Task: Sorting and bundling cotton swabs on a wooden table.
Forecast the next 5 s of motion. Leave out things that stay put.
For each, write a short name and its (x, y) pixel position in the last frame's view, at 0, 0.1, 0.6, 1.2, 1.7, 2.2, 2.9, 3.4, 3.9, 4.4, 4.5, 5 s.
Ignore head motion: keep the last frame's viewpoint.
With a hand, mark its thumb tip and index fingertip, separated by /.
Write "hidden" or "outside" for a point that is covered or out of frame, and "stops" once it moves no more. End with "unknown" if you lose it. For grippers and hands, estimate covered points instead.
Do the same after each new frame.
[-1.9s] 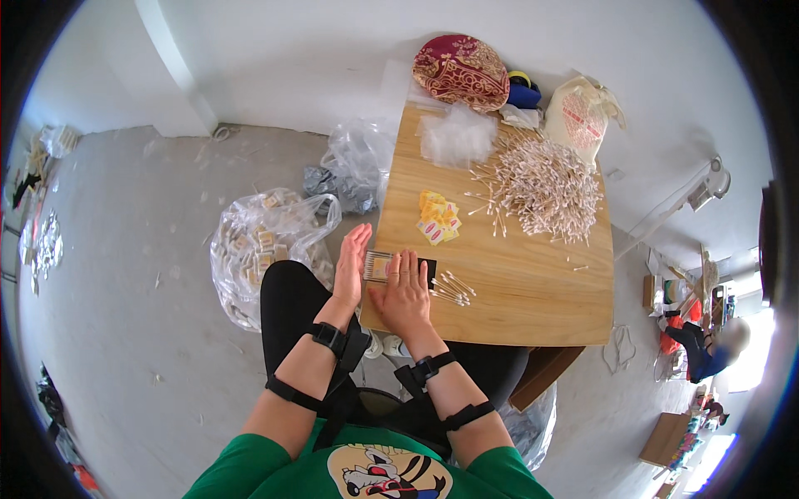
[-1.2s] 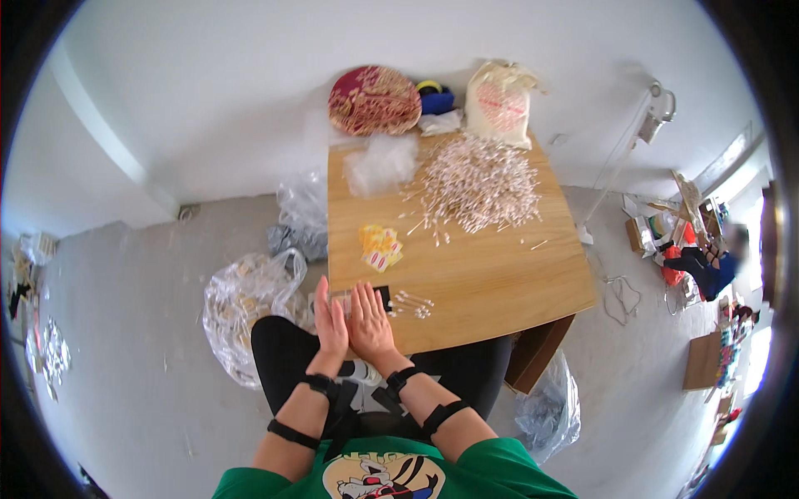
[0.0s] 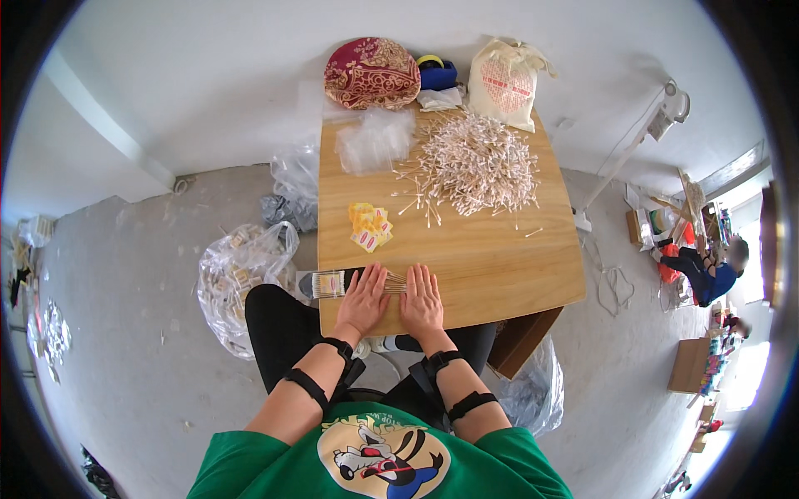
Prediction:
single cotton swab: hidden hidden hidden hidden (419, 256) (405, 274) (407, 274) hidden hidden hidden hidden hidden
single cotton swab: hidden hidden hidden hidden (396, 252) (396, 252) (396, 252) (396, 252) (392, 257) (403, 271) hidden hidden
right hand: (402, 293)/(412, 268) (400, 293)/(407, 268) (405, 288)/(409, 267) (432, 234)/(433, 219) (428, 269)/(429, 258) (423, 264)/(422, 263) (431, 260)/(433, 257) (414, 272)/(413, 271) (405, 257)/(404, 251) (425, 272)/(425, 260) (420, 286)/(430, 260) (398, 297)/(407, 267)

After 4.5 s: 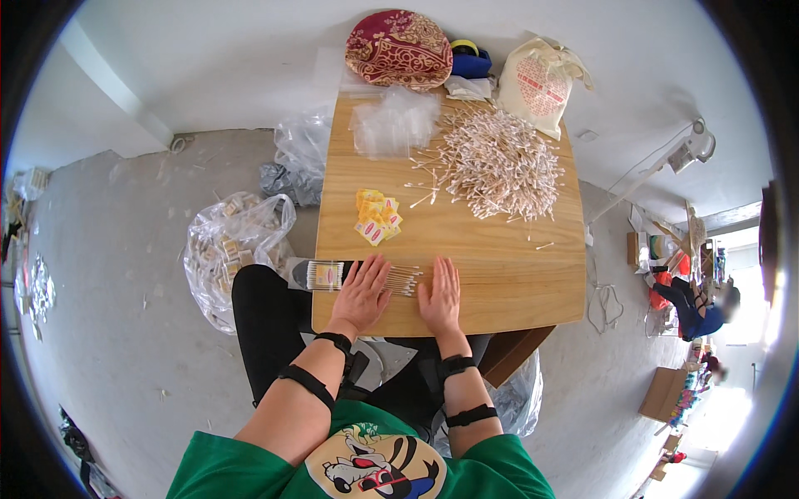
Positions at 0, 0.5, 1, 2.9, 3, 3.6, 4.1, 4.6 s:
right hand: (421, 285)/(435, 260) (396, 294)/(410, 263) (392, 292)/(403, 261) (417, 291)/(411, 286) (417, 291)/(411, 286) (416, 291)/(410, 283) (416, 290)/(410, 280) (416, 290)/(410, 275)

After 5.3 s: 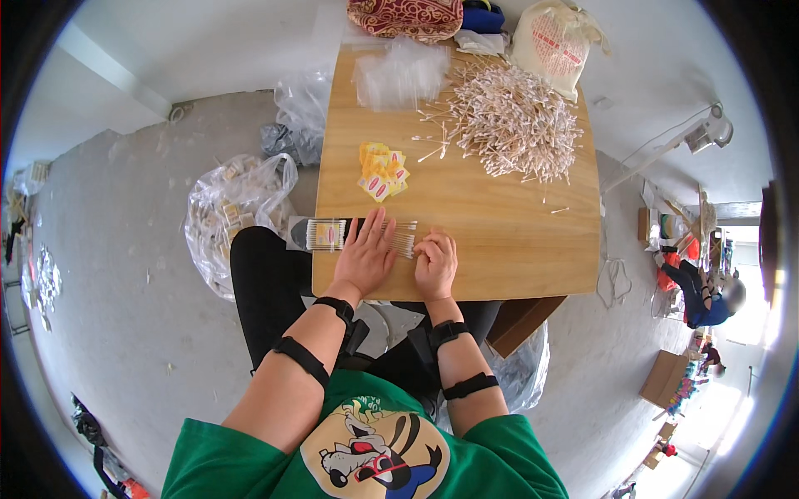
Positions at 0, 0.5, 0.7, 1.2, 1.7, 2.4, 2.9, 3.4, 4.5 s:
single cotton swab: hidden hidden (402, 254) (401, 248) (543, 304) hidden hidden hidden hidden
single cotton swab: hidden (429, 155) (429, 155) (429, 155) (429, 155) (429, 155) (443, 186) (400, 226) hidden
right hand: (425, 252)/(419, 244) (425, 253)/(419, 249) (424, 253)/(419, 249) (414, 247)/(414, 245) (534, 317)/(534, 318) (448, 189)/(448, 178) (449, 203)/(449, 198) (419, 230)/(412, 225) (400, 249)/(413, 218)

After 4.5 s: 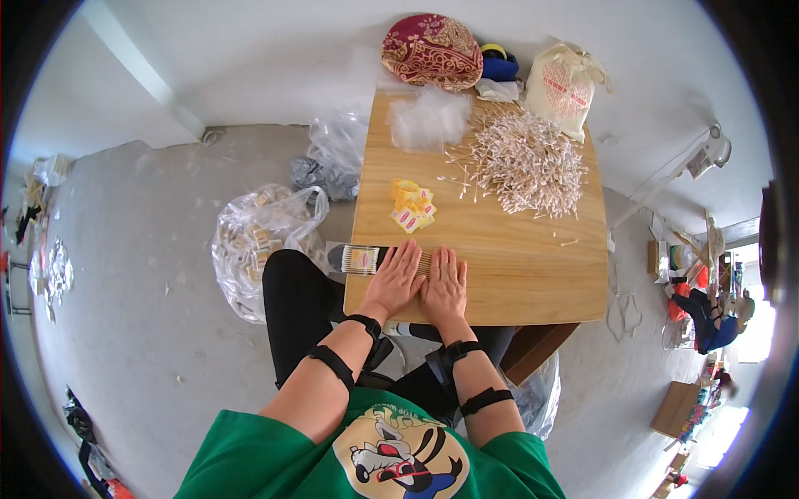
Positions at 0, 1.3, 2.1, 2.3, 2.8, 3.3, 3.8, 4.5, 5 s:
small bunch of cotton swabs: (424, 264) (392, 262) (388, 261) (387, 262) (386, 263) (379, 262) (367, 261) hidden hidden
left hand: (420, 276)/(419, 248) (355, 239)/(358, 231) (348, 241)/(342, 220) (339, 242)/(338, 223) (331, 240)/(345, 224) (328, 242)/(345, 225) (327, 242)/(347, 226) (350, 245)/(351, 225) (434, 276)/(436, 254)
right hand: (424, 278)/(437, 251) (392, 275)/(400, 246) (388, 276)/(397, 247) (390, 277)/(400, 247) (398, 259)/(406, 234) (392, 253)/(396, 231) (380, 255)/(386, 232) (383, 249)/(388, 231) (517, 259)/(533, 250)

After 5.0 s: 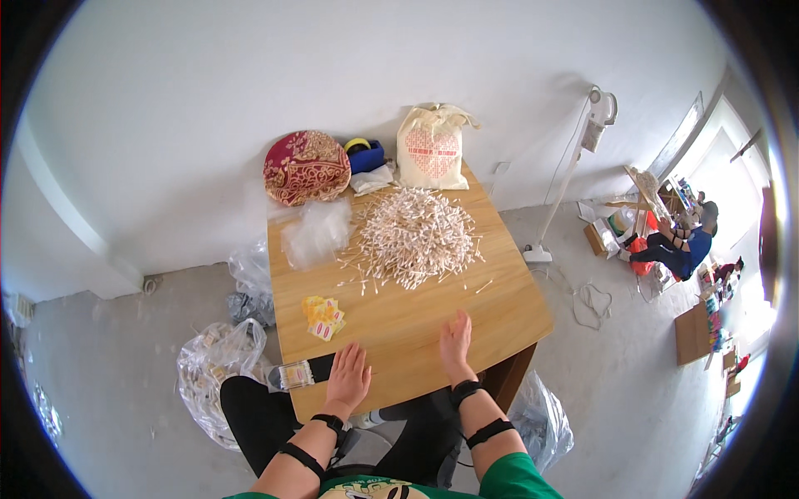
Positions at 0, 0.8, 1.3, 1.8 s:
right hand: (441, 322)/(453, 309) (406, 262)/(408, 224) (405, 299)/(397, 280) (409, 303)/(401, 283)

